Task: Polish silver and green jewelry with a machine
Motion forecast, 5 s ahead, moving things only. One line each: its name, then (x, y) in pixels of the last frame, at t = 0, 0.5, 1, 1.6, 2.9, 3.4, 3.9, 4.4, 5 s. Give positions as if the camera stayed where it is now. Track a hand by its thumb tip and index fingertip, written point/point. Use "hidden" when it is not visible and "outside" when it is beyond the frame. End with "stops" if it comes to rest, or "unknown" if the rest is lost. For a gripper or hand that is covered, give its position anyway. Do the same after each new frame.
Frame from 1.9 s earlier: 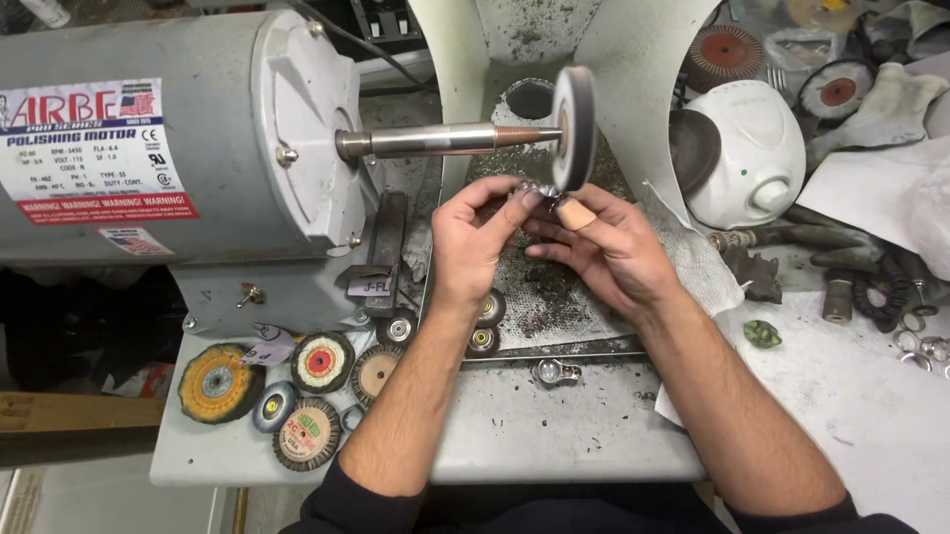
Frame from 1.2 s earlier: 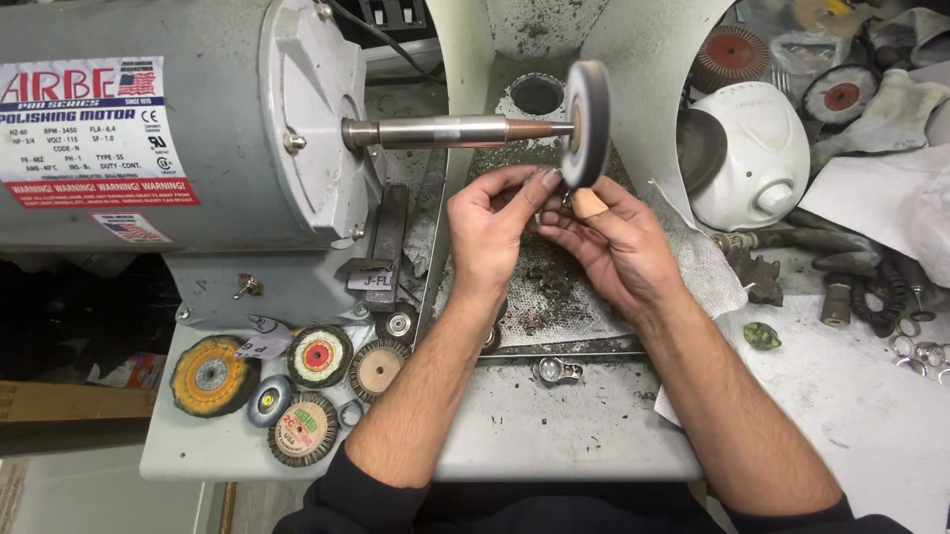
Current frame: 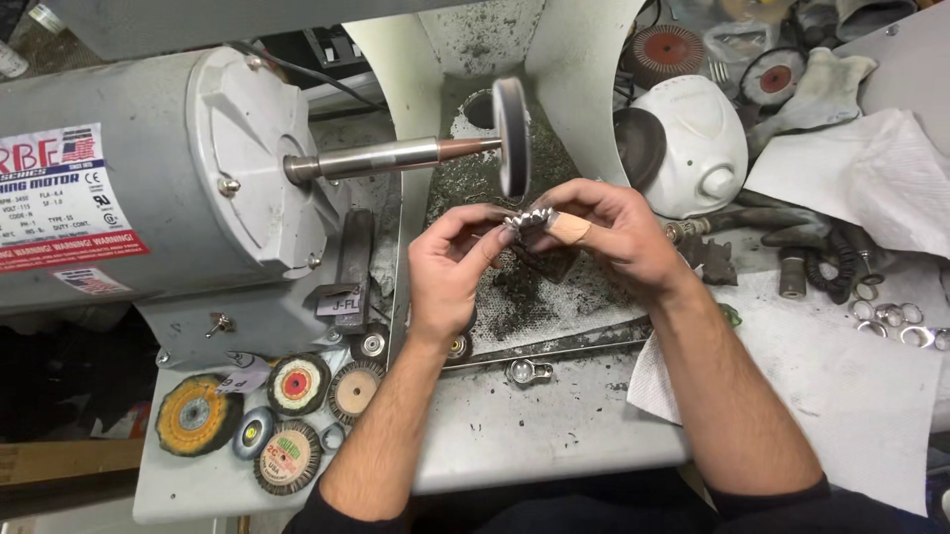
silver metal link bracelet: (530, 220) (515, 202) (529, 188) (529, 176) (531, 224) (537, 251) (562, 321) (515, 308) (522, 301)
green polishing compound lump: (730, 316) (730, 316) (730, 316) (730, 316) (730, 316) (726, 313) (722, 310) (519, 208) (519, 202)
left hand: (510, 230)/(503, 214) (503, 216)/(499, 205) (509, 206)/(507, 195) (507, 201)/(507, 186) (513, 238)/(508, 223) (519, 268)/(513, 251) (558, 329)/(551, 316) (508, 326)/(500, 325) (517, 318)/(509, 317)
right hand: (550, 222)/(538, 207) (537, 199)/(522, 184) (541, 181)/(527, 170) (540, 177)/(528, 162) (551, 227)/(534, 214) (615, 264)/(603, 224) (709, 318)/(727, 291) (505, 231)/(528, 206) (511, 219)/(526, 205)

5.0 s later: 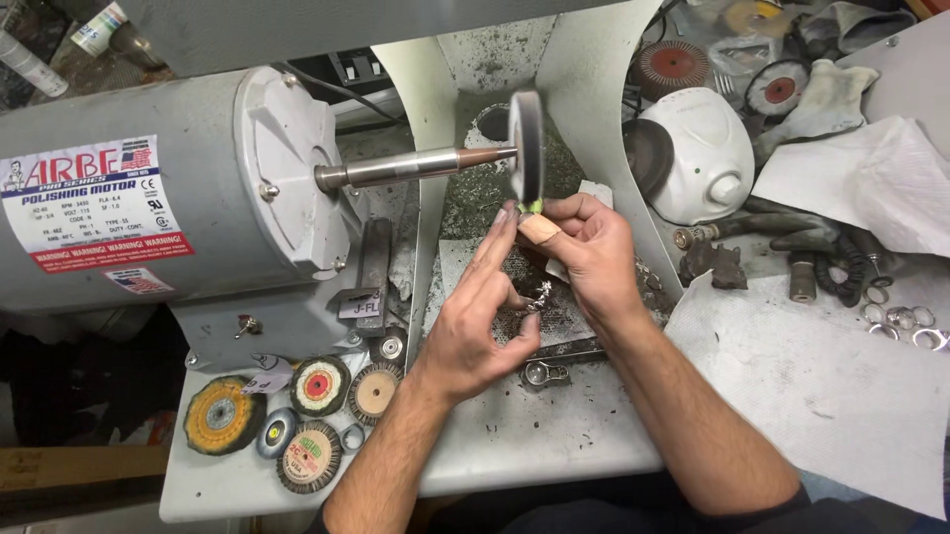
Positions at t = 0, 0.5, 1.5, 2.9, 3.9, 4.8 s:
silver metal link bracelet: (537, 297) (533, 296) (533, 253) (507, 200) stops
green polishing compound lump: (531, 206) (520, 206) (732, 296) stops
left hand: (533, 314)/(525, 312) (528, 312)/(521, 314) (511, 270)/(511, 248) (501, 206)/(501, 194) (507, 201)/(505, 192) (507, 209)/(502, 195)
right hand: (525, 221)/(539, 208) (519, 220)/(531, 209) (763, 311)/(787, 274) (524, 211)/(529, 198) (519, 216)/(520, 192) (529, 209)/(530, 192)

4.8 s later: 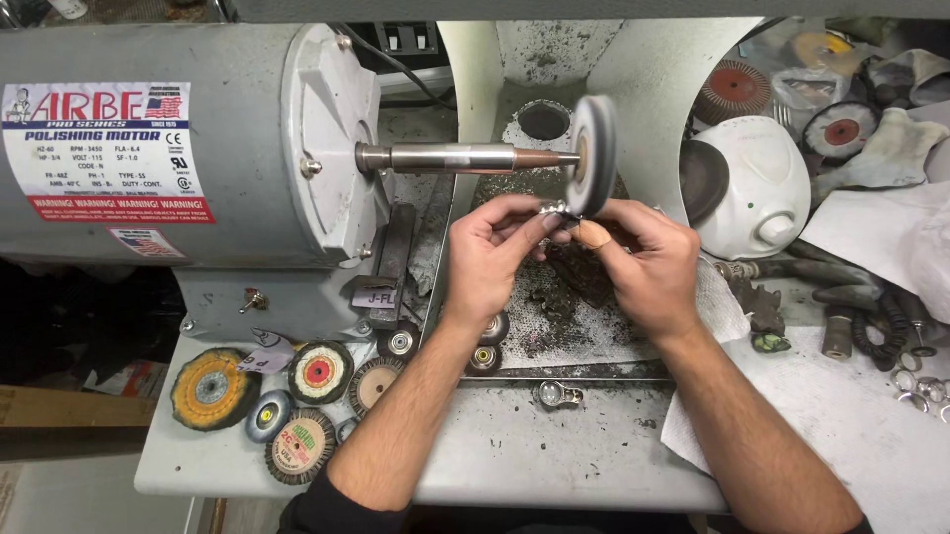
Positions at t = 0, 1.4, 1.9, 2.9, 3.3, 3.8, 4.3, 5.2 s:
silver metal link bracelet: (558, 212) (559, 213) (561, 228) (562, 213) (561, 214) (564, 216) (560, 212) (557, 233)
right hand: (576, 224)/(580, 206) (575, 221)/(579, 206) (572, 249)/(579, 218) (578, 226)/(578, 205) (568, 234)/(572, 209) (567, 230)/(571, 205) (571, 228)/(576, 205) (572, 243)/(582, 224)

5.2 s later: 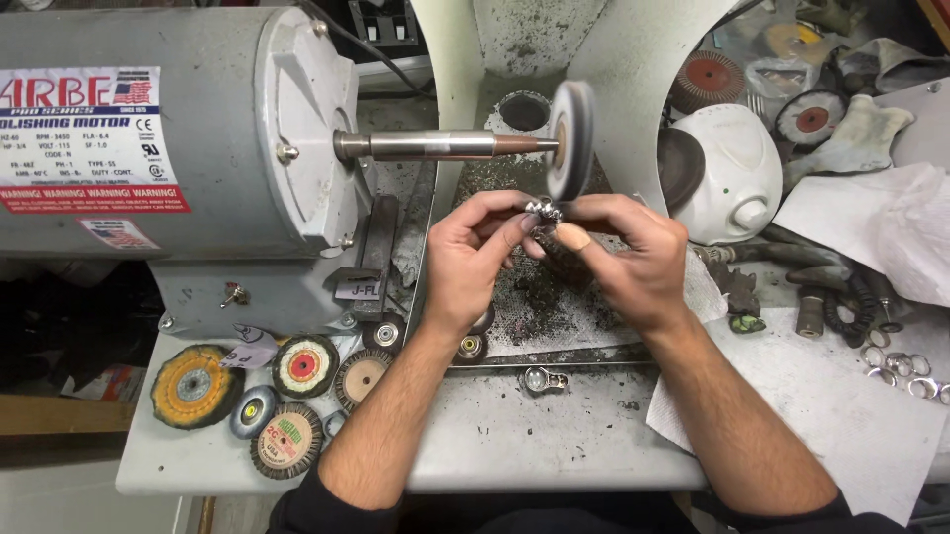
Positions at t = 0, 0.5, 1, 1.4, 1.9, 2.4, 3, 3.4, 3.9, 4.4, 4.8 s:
silver metal link bracelet: (543, 212) (551, 218) (553, 200) (557, 204) (558, 201) (557, 201) (547, 197) (556, 206) (572, 202) (586, 193) (591, 187)
left hand: (532, 214)/(532, 197) (533, 218)/(538, 206) (541, 196)/(539, 193) (542, 198)/(539, 197) (543, 194)/(540, 194) (540, 196)/(538, 199) (538, 189)/(538, 182) (547, 197)/(543, 195) (553, 196)/(550, 200) (565, 196)/(565, 203) (573, 197)/(571, 207)
right hand: (558, 222)/(568, 203) (555, 223)/(563, 205) (556, 205)/(564, 189) (560, 205)/(563, 184) (555, 211)/(557, 191) (556, 211)/(561, 191) (549, 206)/(555, 188) (559, 211)/(564, 193) (585, 197)/(586, 180) (601, 191)/(600, 175) (612, 189)/(605, 172)

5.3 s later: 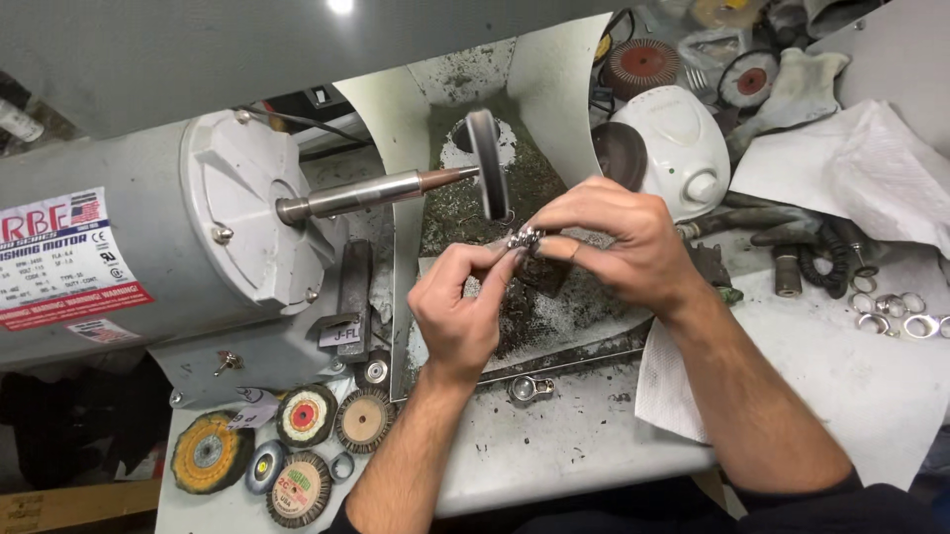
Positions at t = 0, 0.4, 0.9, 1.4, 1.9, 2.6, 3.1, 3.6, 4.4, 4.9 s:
silver metal link bracelet: (524, 239) (512, 255) (522, 277) (510, 242) (506, 230) (507, 225) (508, 226) (508, 226) (507, 228) (526, 251)
left hand: (507, 248)/(505, 256) (500, 256)/(492, 248) (505, 264)/(498, 259) (510, 274)/(507, 254) (499, 255)/(500, 239) (500, 236)/(499, 227) (500, 241)/(500, 233) (493, 242)/(497, 236) (494, 245)/(495, 240) (521, 282)/(523, 271)
right hand: (534, 243)/(523, 228) (526, 267)/(518, 250) (538, 270)/(520, 261) (534, 241)/(518, 243) (536, 228)/(519, 222) (526, 217)/(511, 211) (526, 222)/(511, 217) (527, 221)/(511, 217) (526, 221)/(511, 216) (540, 251)/(529, 239)

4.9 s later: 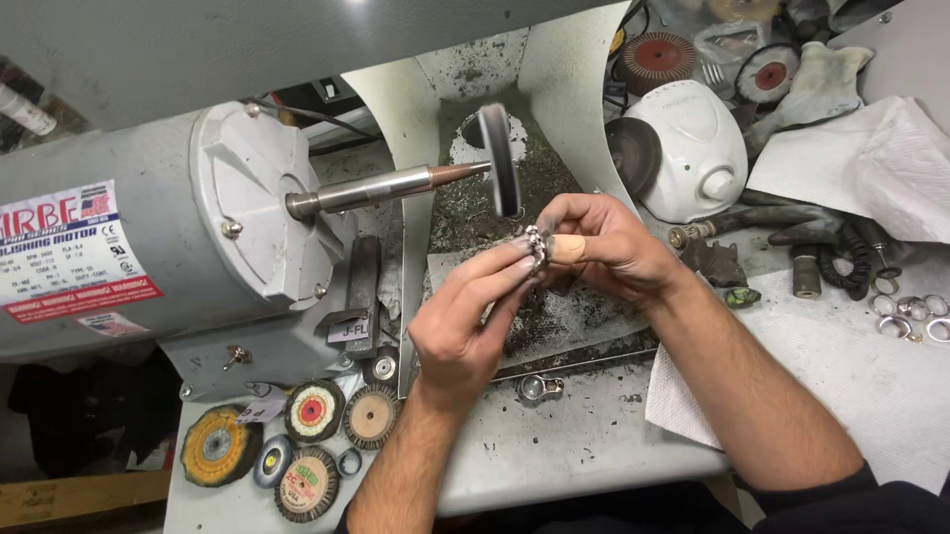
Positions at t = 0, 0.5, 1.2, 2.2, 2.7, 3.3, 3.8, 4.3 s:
silver metal link bracelet: (536, 245) (535, 260) (503, 264) (497, 241) stops
left hand: (531, 276)/(533, 266) (515, 284)/(522, 269) (482, 262)/(471, 226) (482, 234)/(484, 223) (478, 225)/(480, 220) (483, 227)/(486, 221) stops
right hand: (550, 245)/(539, 233) (555, 267)/(536, 244) (521, 280)/(509, 248) (502, 256)/(492, 243) stops

